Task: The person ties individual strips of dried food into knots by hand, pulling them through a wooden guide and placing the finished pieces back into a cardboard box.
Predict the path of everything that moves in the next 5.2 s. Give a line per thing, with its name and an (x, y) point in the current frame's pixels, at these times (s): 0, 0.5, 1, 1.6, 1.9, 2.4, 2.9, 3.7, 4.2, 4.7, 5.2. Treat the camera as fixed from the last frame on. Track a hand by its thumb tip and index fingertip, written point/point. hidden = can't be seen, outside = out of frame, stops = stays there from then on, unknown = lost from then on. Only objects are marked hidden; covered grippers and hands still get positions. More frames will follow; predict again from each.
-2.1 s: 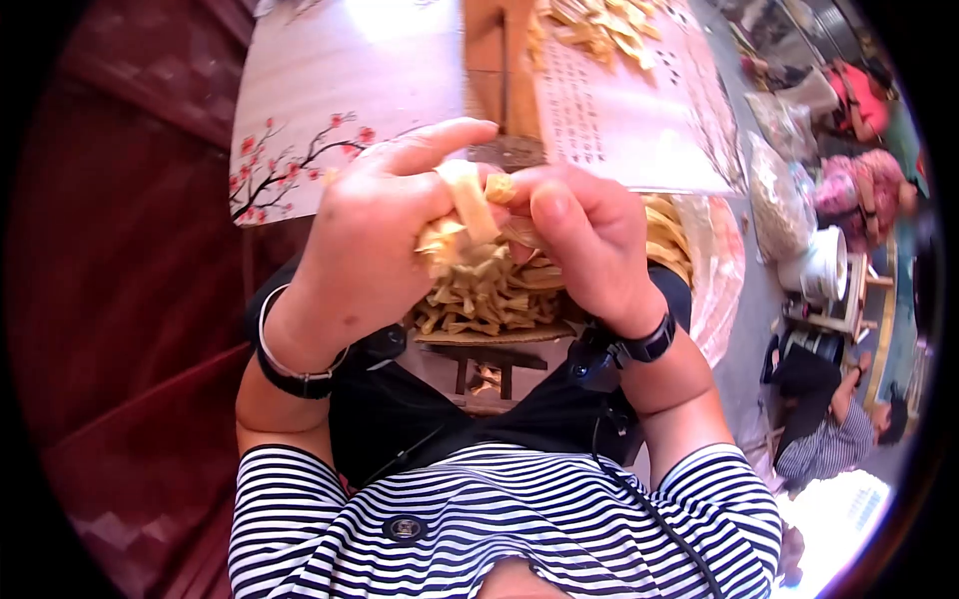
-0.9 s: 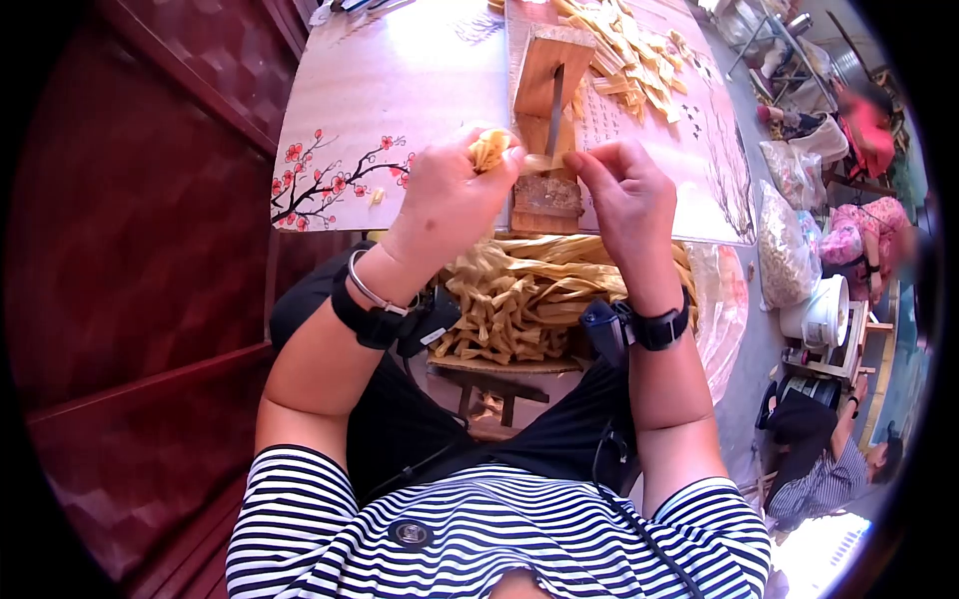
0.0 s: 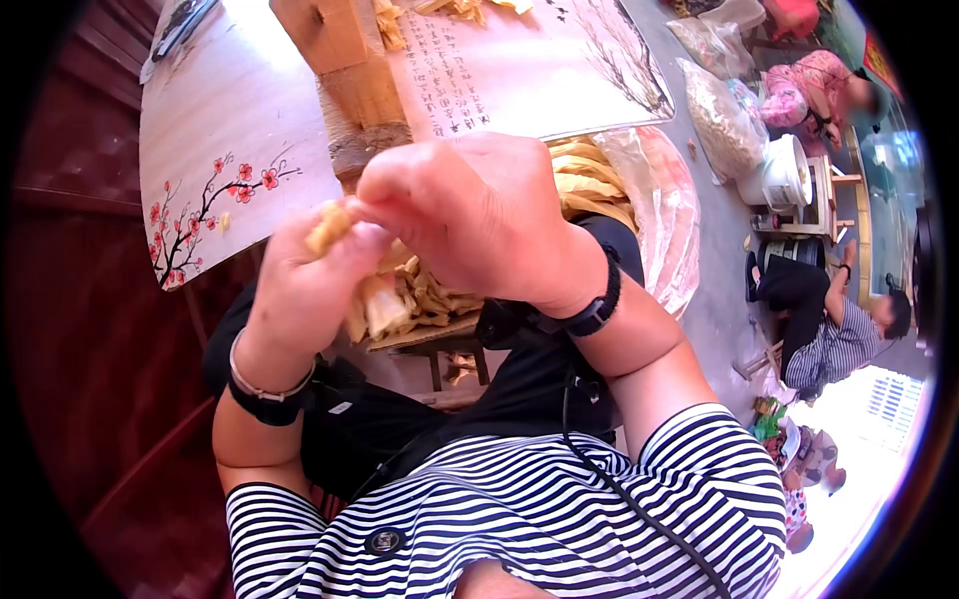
small bunch of yellow tofu skin pieces: (330, 229) (200, 307) (73, 421) (135, 278) (146, 276) (45, 348) (87, 255) (210, 213) (352, 321) (327, 249) (293, 257)
long yellow tofu skin strip: hidden (483, 198) (236, 391) (533, 130) (622, 486) hidden hidden (297, 232) (402, 318) (334, 193) (355, 217)
left hand: (379, 233)/(402, 240) (164, 309)/(202, 277) (66, 357)/(128, 386) (165, 220)/(200, 226) (177, 218)/(210, 258) (30, 310)/(34, 296) (96, 216)/(108, 187) (238, 183)/(251, 222) (398, 371)/(459, 344) (350, 201)/(320, 161) (322, 218)/(325, 210)
right hand: (369, 215)/(382, 197) (153, 400)/(179, 373) (316, 415)/(263, 355) (769, 147)/(738, 161) unknown

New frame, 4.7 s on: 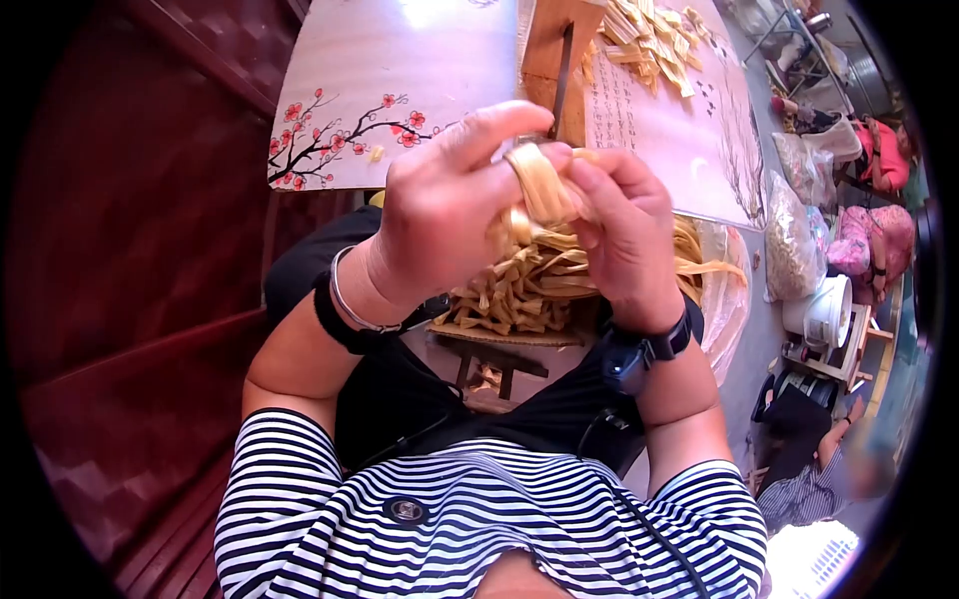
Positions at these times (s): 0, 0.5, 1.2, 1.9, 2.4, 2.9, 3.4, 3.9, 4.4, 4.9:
small bunch of yellow tofu skin pieces: (517, 225) (489, 218) (454, 121) (546, 280) (519, 261) (512, 219) (452, 152) (468, 104) hidden hidden
long yellow tofu skin strip: (541, 183) (555, 211) (556, 145) (579, 322) (543, 221) (548, 189) (534, 206) (608, 115) (588, 161) (558, 225)
left hand: (552, 196)/(549, 153) (534, 198)/(538, 193) (517, 124)/(528, 115) (574, 342)/(558, 333) (558, 230)/(562, 194) (542, 198)/(539, 196) (523, 180)/(519, 161) (519, 120)/(510, 114) (554, 171)/(566, 169) (550, 242)/(536, 211)
right hand: (580, 165)/(567, 165) (564, 188)/(545, 229) (592, 147)/(591, 164) (565, 285)/(593, 270) (551, 191)/(537, 212) (549, 196)/(546, 224) (553, 199)/(543, 229) (617, 119)/(633, 128) (533, 230)/(555, 224) (529, 226)/(527, 249)

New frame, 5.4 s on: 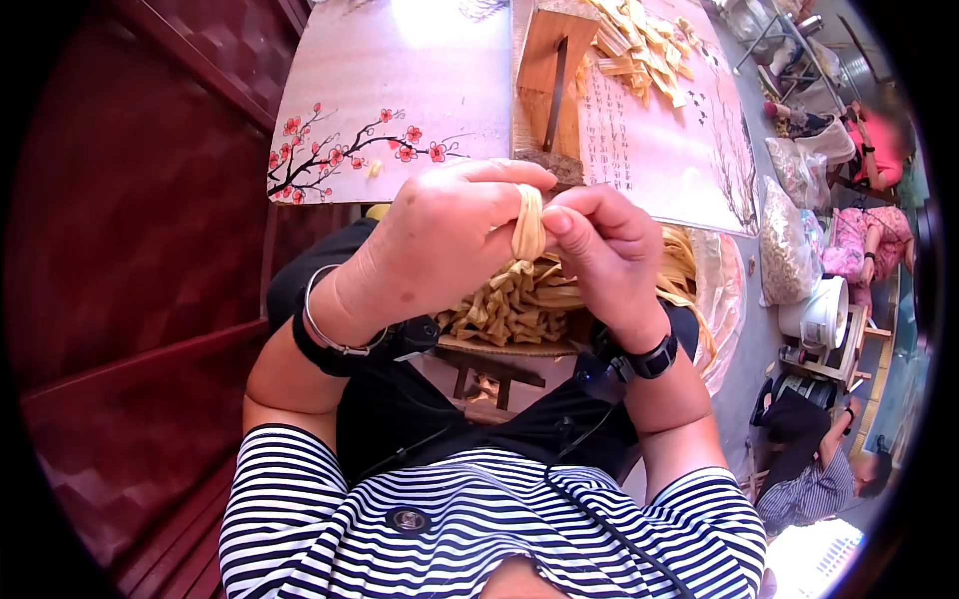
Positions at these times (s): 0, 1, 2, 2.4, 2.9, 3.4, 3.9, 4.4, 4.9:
small bunch of yellow tofu skin pieces: hidden (468, 150) (481, 254) (487, 271) (443, 220) (431, 167) (454, 137) (503, 295) (497, 235)
long yellow tofu skin strip: (529, 222) (552, 156) (537, 249) (514, 216) (535, 224) (531, 201) (584, 139) (576, 298) (531, 196)
left hand: (537, 226)/(532, 211) (514, 144)/(511, 137) (576, 309)/(592, 262) (534, 224)/(524, 189) (519, 196)/(520, 197) (501, 182)/(502, 164) (497, 120)/(492, 114) (581, 337)/(582, 326) (536, 210)/(528, 182)
right hand: (548, 214)/(547, 221) (594, 154)/(592, 160) (594, 187)/(598, 200) (556, 188)/(540, 196) (547, 212)/(539, 253) (558, 194)/(556, 209) (595, 143)/(607, 148) (607, 200)/(613, 201) (579, 188)/(565, 191)

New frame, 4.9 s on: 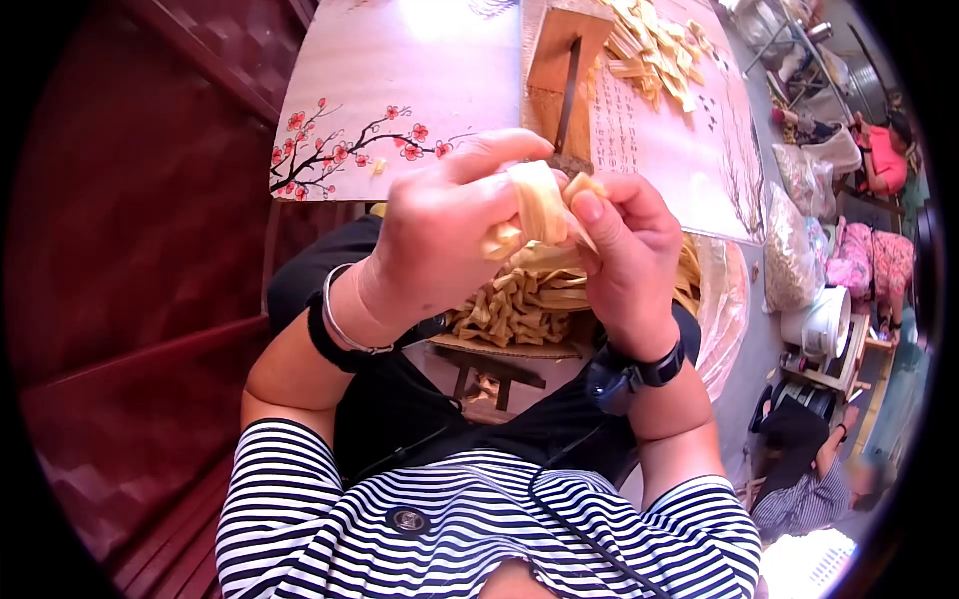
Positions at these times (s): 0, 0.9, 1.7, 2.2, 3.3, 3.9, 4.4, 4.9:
small bunch of yellow tofu skin pieces: (503, 240) (460, 175) (488, 204) (516, 266) (384, 188) (450, 173) (462, 129) (534, 343)
long yellow tofu skin strip: (539, 201) (545, 226) (552, 234) (558, 231) (542, 241) (547, 205) (604, 139) (581, 342)
left hand: (544, 214)/(537, 186) (524, 206)/(518, 184) (559, 193)/(554, 223) (545, 266)/(561, 223) (478, 179)/(475, 213) (516, 186)/(521, 178) (502, 118)/(505, 109) (566, 425)/(589, 410)
right hand: (588, 193)/(574, 196) (562, 214)/(554, 231) (545, 253)/(568, 252) (551, 217)/(532, 245) (588, 216)/(571, 287) (574, 203)/(568, 228) (613, 147)/(624, 149) (609, 241)/(615, 244)

